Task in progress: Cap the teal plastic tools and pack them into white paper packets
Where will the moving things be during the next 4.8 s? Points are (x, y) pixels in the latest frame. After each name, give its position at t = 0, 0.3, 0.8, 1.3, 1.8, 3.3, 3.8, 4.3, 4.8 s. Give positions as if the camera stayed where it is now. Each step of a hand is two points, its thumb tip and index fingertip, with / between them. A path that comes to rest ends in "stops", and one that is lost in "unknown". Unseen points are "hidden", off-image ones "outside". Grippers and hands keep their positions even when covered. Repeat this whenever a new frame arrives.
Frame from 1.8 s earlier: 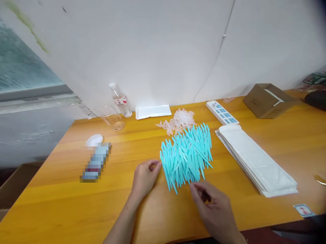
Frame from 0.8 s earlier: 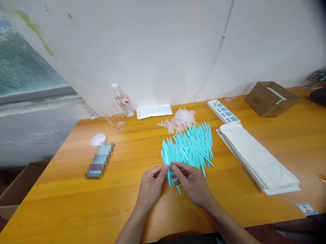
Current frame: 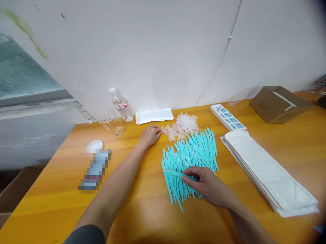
teal plastic tool: (180, 175) (177, 170) (167, 190) (167, 193) (139, 173) stops
teal plastic tool: hidden hidden hidden hidden hidden (182, 167) (180, 173) (171, 196) (173, 198)
small translucent cap: (161, 131) (157, 143) (153, 185) (158, 187) (139, 156) hidden hidden (140, 155) (140, 155)
small translucent cap: hidden hidden hidden hidden hidden (164, 128) (158, 162) (143, 200) (145, 202)
left hand: (161, 132)/(163, 131) (156, 145)/(157, 149) (149, 188)/(152, 191) (157, 190)/(158, 191) (141, 160)/(138, 159) (165, 135)/(166, 135) (154, 157)/(157, 160) (141, 191)/(145, 184) (146, 193)/(151, 196)
right hand: (183, 177)/(183, 182) (181, 171)/(179, 176) (171, 189)/(172, 195) (168, 191)/(171, 200) (166, 199)/(169, 205) (190, 168)/(185, 169) (186, 173)/(184, 177) (180, 190)/(178, 195) (181, 191)/(179, 196)

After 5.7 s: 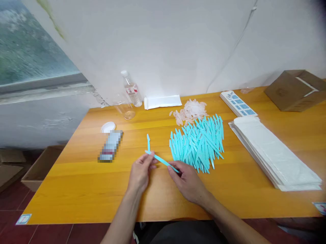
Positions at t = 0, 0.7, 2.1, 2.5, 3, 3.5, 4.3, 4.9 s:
teal plastic tool: (164, 162) (149, 146) stops
teal plastic tool: hidden hidden (186, 138) (195, 135) (195, 133) (180, 159) (158, 149) (154, 143)
small translucent cap: (149, 153) (148, 136) stops
small translucent cap: hidden hidden (175, 110) (172, 110) (171, 122) (161, 157) (153, 137) (151, 135)
left hand: (153, 154)/(154, 155) (152, 147)/(152, 145) (182, 148)/(181, 154) (169, 113)/(167, 113) (168, 125)/(169, 125) (157, 161)/(160, 156) (159, 145)/(158, 147) (179, 153)/(174, 161)
right hand: (169, 168)/(165, 167) (166, 185)/(163, 184) (185, 149)/(181, 146) (196, 146)/(188, 144) (194, 144)/(189, 145) (184, 160)/(178, 160) (173, 171)/(173, 166) (185, 172)/(187, 179)

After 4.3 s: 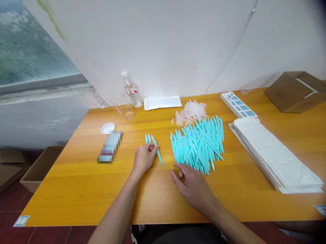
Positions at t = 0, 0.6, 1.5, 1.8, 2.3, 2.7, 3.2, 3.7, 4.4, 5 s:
teal plastic tool: (157, 150) (152, 146) stops
teal plastic tool: hidden hidden (190, 145) (187, 144) (179, 157) (179, 162) (156, 145) (154, 147) stops
teal plastic tool: hidden hidden hidden hidden hidden hidden hidden hidden (181, 166) (192, 150)
small translucent cap: hidden (173, 121) (173, 119) (167, 128) (162, 155) (167, 159) (158, 136) (152, 135) stops
left hand: (158, 146)/(157, 148) (178, 154)/(174, 163) (175, 120)/(173, 121) (167, 125)/(166, 125) (158, 156)/(156, 155) (165, 161)/(163, 159) (158, 138)/(156, 143) (157, 144)/(151, 150) (178, 163)/(177, 169) (173, 125)/(174, 123)
right hand: (173, 173)/(172, 167) (185, 174)/(186, 181) (194, 147)/(190, 148) (191, 146)/(186, 147) (184, 159)/(180, 162) (179, 163)/(176, 167) (171, 174)/(170, 172) (184, 176)/(187, 184) (186, 180)/(188, 184) (199, 153)/(195, 160)

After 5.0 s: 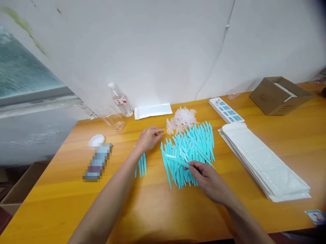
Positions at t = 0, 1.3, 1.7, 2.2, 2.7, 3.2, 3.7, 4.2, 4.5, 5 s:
teal plastic tool: (181, 162) (158, 186) (160, 197) (159, 196) (150, 197) (131, 164) (128, 169) stops
small translucent cap: (166, 131) (150, 174) (150, 179) (148, 182) (146, 179) (132, 150) stops
left hand: (162, 135)/(164, 133) (144, 178)/(147, 175) (144, 184)/(147, 180) (142, 186)/(144, 183) (155, 185)/(158, 186) (132, 156)/(130, 159) (169, 181)/(165, 187) (166, 182)/(166, 188) (166, 173)/(162, 175) (161, 165)/(158, 169)
right hand: (188, 166)/(185, 172) (172, 181)/(172, 190) (174, 185)/(176, 195) (174, 187)/(175, 195) (161, 188)/(161, 198) (158, 206)/(161, 215) (171, 195)/(180, 208) (170, 182)/(171, 191) (173, 180)/(174, 189) (174, 180)/(175, 188)

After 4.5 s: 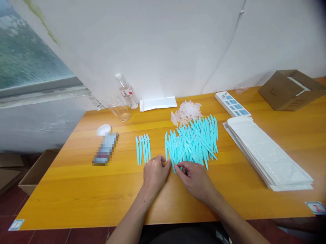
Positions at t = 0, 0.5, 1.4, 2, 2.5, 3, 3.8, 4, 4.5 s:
teal plastic tool: (167, 148) (164, 145) (190, 141) (190, 141) (187, 145) (171, 164) (172, 166) (170, 167) (147, 160)
small translucent cap: hidden hidden hidden (173, 127) (166, 135) (158, 164) (154, 164) (159, 166) (137, 149)
left hand: (169, 160)/(165, 162) (165, 153)/(162, 157) (167, 124)/(170, 121) (172, 124)/(173, 125) (162, 134)/(163, 134) (151, 166)/(153, 164) (148, 168)/(150, 165) (154, 169)/(156, 166) (142, 155)/(144, 155)
right hand: (176, 166)/(177, 174) (177, 166)/(177, 174) (193, 143)/(195, 152) (193, 142)/(195, 151) (190, 147)/(194, 157) (175, 165)/(179, 174) (175, 166)/(179, 176) (174, 167)/(179, 177) (159, 173)/(165, 185)

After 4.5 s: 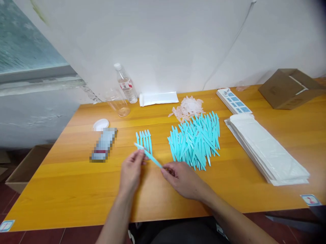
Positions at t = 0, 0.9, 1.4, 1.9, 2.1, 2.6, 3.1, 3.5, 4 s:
teal plastic tool: (150, 157) (135, 144) stops
teal plastic tool: hidden hidden (174, 148) (178, 135) (185, 129) (189, 137) (177, 152) (178, 154) (178, 155)
small translucent cap: (138, 146) (135, 136) stops
small translucent cap: hidden (172, 114) (172, 114) (172, 114) (172, 114) (169, 116) (156, 154) (156, 160) (158, 156)
left hand: (144, 151)/(146, 151) (172, 155)/(171, 158) (174, 149)/(174, 157) (181, 150)/(179, 156) (184, 148)/(181, 151) (171, 117)/(168, 122) (155, 157)/(158, 149) (153, 155)/(153, 153) (153, 156)/(152, 153)
right hand: (163, 170)/(170, 181) (172, 183)/(183, 195) (181, 174)/(190, 185) (180, 143)/(179, 149) (186, 132)/(184, 140) (191, 138)/(196, 147) (179, 153)/(183, 162) (180, 156)/(186, 166) (181, 156)/(190, 165)

